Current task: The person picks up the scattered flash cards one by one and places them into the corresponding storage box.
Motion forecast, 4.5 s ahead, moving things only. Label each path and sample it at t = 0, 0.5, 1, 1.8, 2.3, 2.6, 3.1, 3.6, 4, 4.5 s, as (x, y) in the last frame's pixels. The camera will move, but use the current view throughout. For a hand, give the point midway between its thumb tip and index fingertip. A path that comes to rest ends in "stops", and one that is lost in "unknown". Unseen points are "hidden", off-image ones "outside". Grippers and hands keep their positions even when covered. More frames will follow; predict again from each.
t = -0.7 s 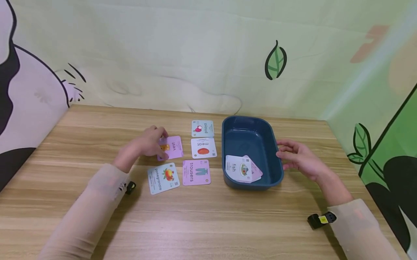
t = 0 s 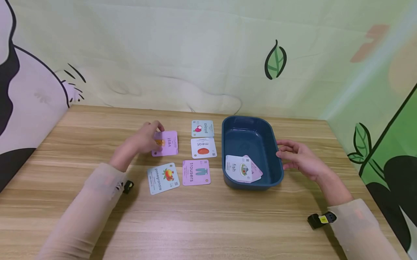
purple vest flash card: (166, 144) (166, 143) (169, 140) (184, 138) (195, 142) (207, 144) (222, 151) (234, 158) stops
left hand: (164, 139) (162, 136) (165, 133) (179, 133) (189, 136) (198, 138) (214, 144) (226, 148) (231, 150) (230, 150)

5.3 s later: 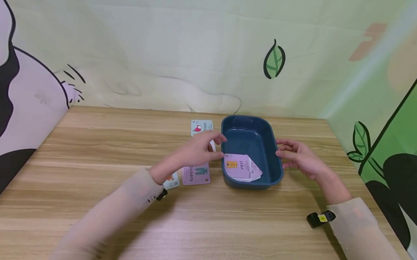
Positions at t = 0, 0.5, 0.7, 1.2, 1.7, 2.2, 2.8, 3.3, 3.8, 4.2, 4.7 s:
light blue pomegranate flash card: (171, 181) (171, 181) (171, 181) (164, 180) (164, 178) (164, 176) (163, 173) (165, 171) (165, 168) (169, 166) (180, 159)
left hand: (221, 147) (197, 154) (188, 157) (171, 167) (168, 171) (167, 170) (165, 164) (162, 160) (163, 158) (166, 156) (175, 151)

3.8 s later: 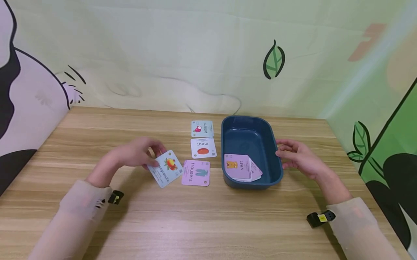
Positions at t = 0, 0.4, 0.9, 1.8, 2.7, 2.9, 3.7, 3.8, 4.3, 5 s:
light blue pomegranate flash card: (166, 168) (169, 166) (180, 159) (205, 152) (227, 156) (228, 159) (238, 166) stops
left hand: (163, 158) (166, 156) (175, 151) (195, 145) (218, 148) (221, 150) (220, 151) (218, 151) (204, 158) (190, 162)

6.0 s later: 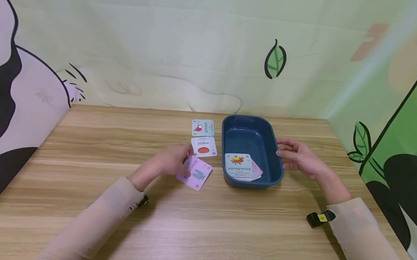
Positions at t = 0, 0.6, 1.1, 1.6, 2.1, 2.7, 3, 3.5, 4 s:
purple trousers flash card: (195, 173) (193, 171) (192, 168) (197, 161) (206, 156) (221, 152) (227, 153) (236, 155) (238, 158)
left hand: (190, 163) (189, 161) (188, 158) (191, 151) (198, 147) (211, 145) (216, 146) (227, 146) (232, 148)

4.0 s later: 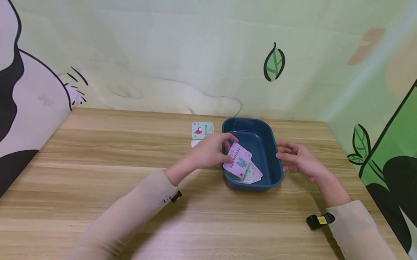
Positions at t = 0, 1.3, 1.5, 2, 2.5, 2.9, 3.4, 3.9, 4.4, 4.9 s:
purple trousers flash card: (238, 160) (239, 169) stops
left hand: (232, 150) (211, 144) (205, 146) (198, 146) (196, 149) (195, 148) (194, 149) (195, 146) (193, 144) (191, 139)

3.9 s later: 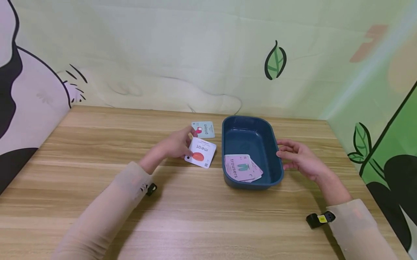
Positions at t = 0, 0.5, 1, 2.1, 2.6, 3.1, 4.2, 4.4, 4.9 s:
white meat flash card: (201, 152) (200, 151) (199, 144) (210, 138) (224, 149) (230, 155) (233, 161) (237, 167) (238, 168)
left hand: (195, 145) (193, 143) (191, 137) (199, 134) (214, 142) (221, 145) (229, 150) (230, 150) (222, 141)

